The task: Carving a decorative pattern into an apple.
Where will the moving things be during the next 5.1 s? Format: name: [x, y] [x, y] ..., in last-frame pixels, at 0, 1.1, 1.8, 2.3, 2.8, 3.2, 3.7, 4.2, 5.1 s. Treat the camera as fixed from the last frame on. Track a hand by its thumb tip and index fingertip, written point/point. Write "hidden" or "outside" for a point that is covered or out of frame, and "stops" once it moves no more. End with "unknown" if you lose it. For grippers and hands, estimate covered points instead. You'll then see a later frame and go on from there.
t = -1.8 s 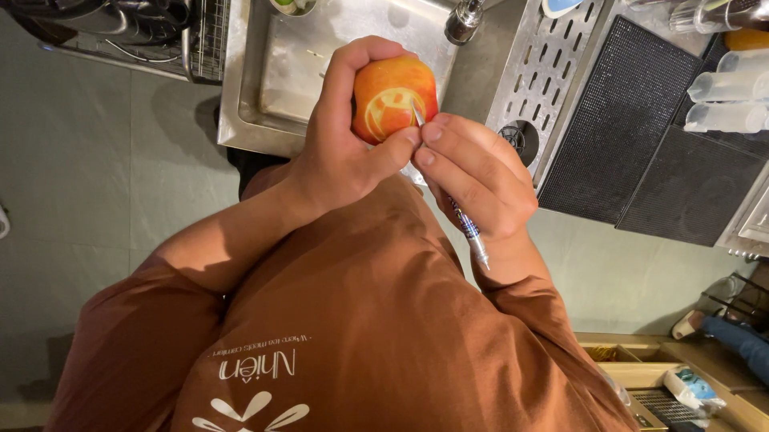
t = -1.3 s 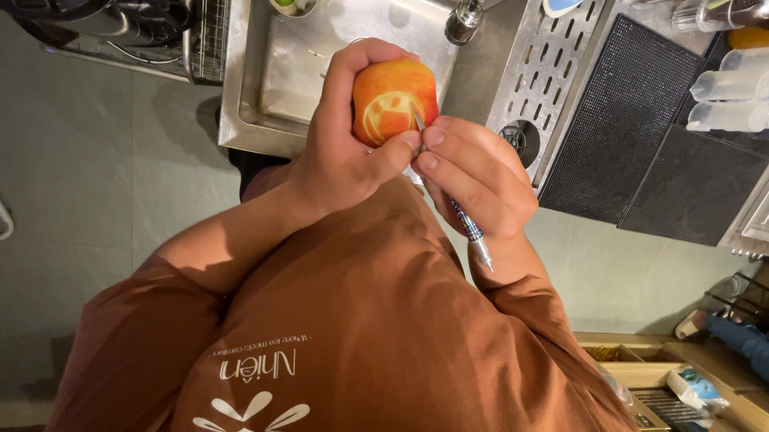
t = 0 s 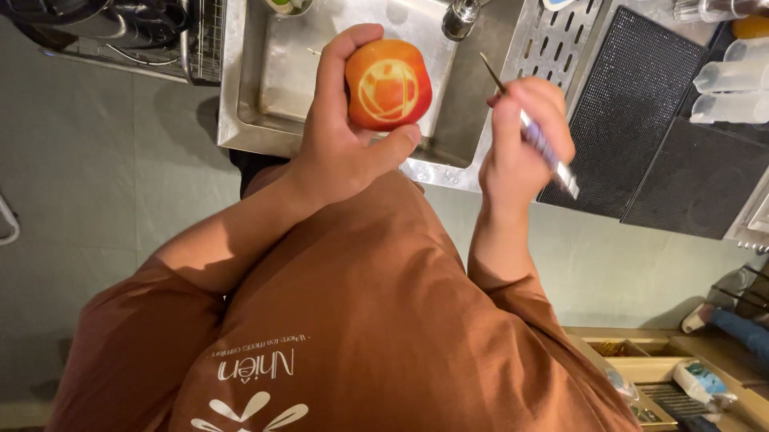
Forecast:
red-orange apple: [388, 84] [397, 95] [422, 125] [422, 167] [411, 107] [410, 107] [406, 105] stops
pen-shaped carving knife: [530, 127] [558, 133] [553, 114] [522, 68] [550, 139] [464, 205] [457, 203] [453, 202] [450, 200]
left hand: [414, 134]/[378, 44] [416, 136]/[387, 48] [421, 168]/[419, 77] [406, 201]/[449, 139] [402, 151]/[414, 69] [424, 158]/[395, 66] [416, 139]/[412, 71] [412, 140]/[408, 74] [413, 137]/[402, 71]
right hand: [492, 108]/[505, 97] [552, 112]/[544, 108] [549, 100]/[537, 92] [519, 51]/[498, 44] [542, 117]/[542, 88] [422, 171]/[448, 160] [421, 162]/[437, 157] [419, 161]/[430, 155] [412, 155]/[428, 157]

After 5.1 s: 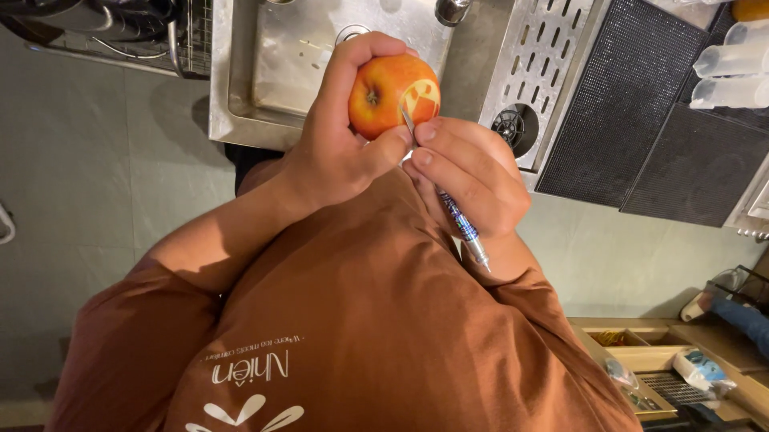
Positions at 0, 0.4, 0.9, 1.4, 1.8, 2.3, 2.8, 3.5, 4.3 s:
red-orange apple: [394, 96] [391, 95] [393, 94] [392, 93] [387, 80] [380, 70] [375, 80] [384, 101] [371, 101]
pen-shaped carving knife: [443, 194] [443, 196] [443, 196] [449, 193] [499, 191] [509, 131] [544, 128] [456, 206] [426, 204]
left hand: [405, 131]/[392, 62] [404, 129]/[388, 59] [404, 130]/[386, 57] [410, 133]/[384, 56] [401, 117]/[381, 35] [341, 55]/[377, 49] [378, 92]/[356, 45] [405, 146]/[378, 54] [390, 134]/[358, 60]
right hand: [404, 150]/[420, 152] [401, 151]/[421, 150] [403, 151]/[423, 150] [409, 150]/[426, 150] [454, 151]/[478, 147] [495, 117]/[496, 116] [526, 110]/[524, 106] [419, 164]/[442, 155] [394, 159]/[402, 163]

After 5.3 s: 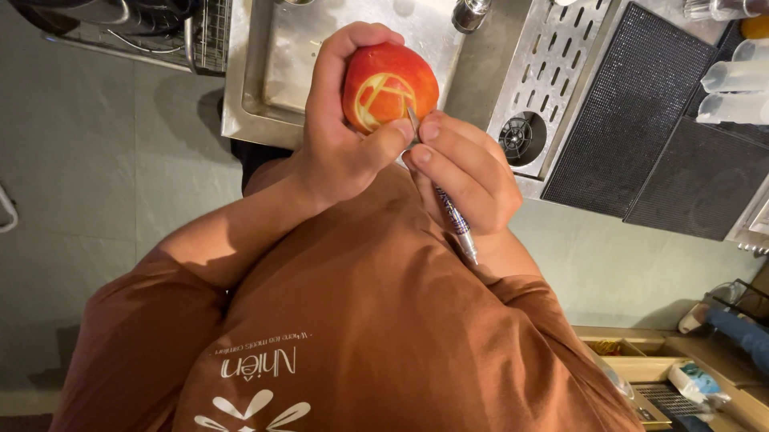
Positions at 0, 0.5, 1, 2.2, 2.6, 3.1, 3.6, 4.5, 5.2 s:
red-orange apple: [390, 89] [390, 89] [389, 89] [399, 93] [398, 105] stops
pen-shaped carving knife: [439, 190] [438, 191] [439, 191] [511, 170] [470, 194] [452, 192] [444, 194] [450, 196] [451, 196]
left hand: [403, 125]/[378, 49] [405, 128]/[375, 50] [407, 130]/[374, 49] [416, 135]/[382, 29] [414, 144]/[411, 68] [410, 138]/[406, 71] stops
right hand: [406, 146]/[420, 149] [405, 153]/[422, 155] [407, 151]/[425, 155] [478, 140]/[497, 125] [429, 161]/[455, 154] [414, 159]/[429, 156] [408, 151]/[418, 152] [409, 160]/[428, 161] [415, 160]/[434, 164]

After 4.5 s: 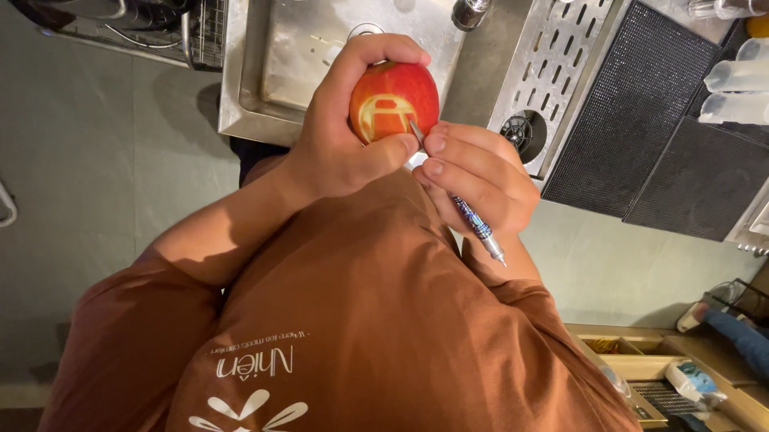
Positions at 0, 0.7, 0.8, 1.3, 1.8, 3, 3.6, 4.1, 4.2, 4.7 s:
red-orange apple: [394, 102] [396, 100] [397, 102] [394, 102] [387, 95] [388, 93] [391, 92] [392, 87] [390, 87] [408, 72]
pen-shaped carving knife: [453, 196] [454, 195] [455, 196] [456, 194] [462, 193] [481, 178] [519, 156] [559, 123] [525, 94] [515, 121]
left hand: [407, 138]/[406, 69] [409, 140]/[403, 67] [409, 139]/[405, 67] [409, 139]/[402, 67] [408, 129]/[387, 54] [416, 121]/[389, 52] [419, 120]/[391, 51] [419, 116]/[399, 49] [405, 98]/[393, 46] [376, 59]/[397, 45]
right hand: [412, 158]/[431, 159] [417, 159]/[437, 163] [417, 156]/[437, 162] [420, 151]/[437, 158] [425, 158]/[446, 157] [448, 143]/[463, 135] [493, 134]/[501, 119] [542, 78]/[555, 65] [518, 69]/[526, 61] [494, 99]/[494, 83]

